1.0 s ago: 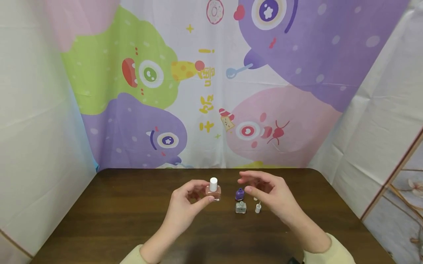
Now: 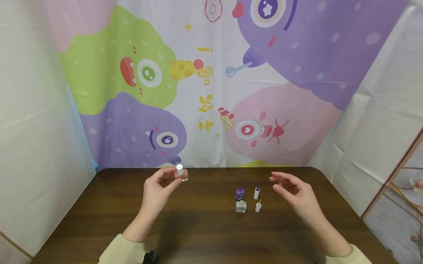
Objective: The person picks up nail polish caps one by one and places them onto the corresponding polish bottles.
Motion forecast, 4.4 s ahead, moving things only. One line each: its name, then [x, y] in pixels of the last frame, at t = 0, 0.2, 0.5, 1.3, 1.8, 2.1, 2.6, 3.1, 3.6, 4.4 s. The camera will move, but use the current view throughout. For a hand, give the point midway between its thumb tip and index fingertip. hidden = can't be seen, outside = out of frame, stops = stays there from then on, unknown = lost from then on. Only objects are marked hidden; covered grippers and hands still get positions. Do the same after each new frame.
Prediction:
pink nail polish bottle with white cap: [181, 174] [178, 173] [172, 173] [166, 175] [168, 180] [169, 183] [170, 186] stops
left hand: [180, 172] [177, 172] [171, 171] [166, 174] [167, 179] [168, 181] [169, 184] [168, 179] [174, 175] [222, 193]
right hand: [268, 178] [268, 180] [267, 185] [262, 194] [259, 199] [257, 200] [255, 202] stops

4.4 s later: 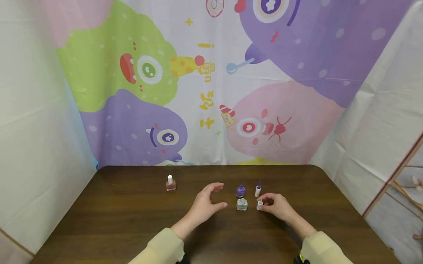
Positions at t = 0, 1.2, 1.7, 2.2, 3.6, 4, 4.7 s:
clear glitter nail polish bottle: [242, 205] [242, 205] [242, 205] [242, 203] [227, 194] [222, 193] [220, 197]
white brush cap of the glitter polish: [260, 205] [260, 202] [263, 201] [264, 199] [264, 188] [261, 184] [259, 179]
left hand: [223, 191] [237, 199] [236, 201] [237, 199] [223, 191] [219, 190] [217, 194]
right hand: [254, 201] [254, 198] [256, 196] [258, 194] [257, 186] [255, 182] [253, 178]

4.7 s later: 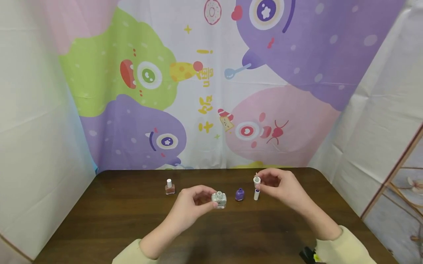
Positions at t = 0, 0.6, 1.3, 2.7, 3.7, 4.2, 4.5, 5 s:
clear glitter nail polish bottle: [219, 199] [220, 202] [224, 209] [223, 214] [223, 214] stops
white brush cap of the glitter polish: [257, 181] [253, 183] [247, 192] [243, 201] [243, 200] [242, 201] [241, 202] [238, 203]
left hand: [216, 196] [216, 199] [219, 205] [219, 208] [220, 208] stops
right hand: [252, 180] [249, 181] [240, 189] [236, 198] [235, 198] [235, 199] [234, 200] [231, 201]

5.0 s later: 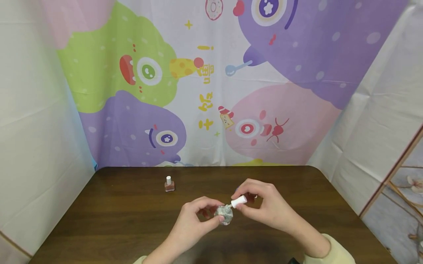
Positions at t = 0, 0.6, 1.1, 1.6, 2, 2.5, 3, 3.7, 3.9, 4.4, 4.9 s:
white brush cap of the glitter polish: [239, 201] [235, 203] [233, 202] [231, 202] stops
right hand: [231, 199] [229, 201] [226, 200] [225, 200] [225, 199] [225, 199] [226, 198] [225, 198] stops

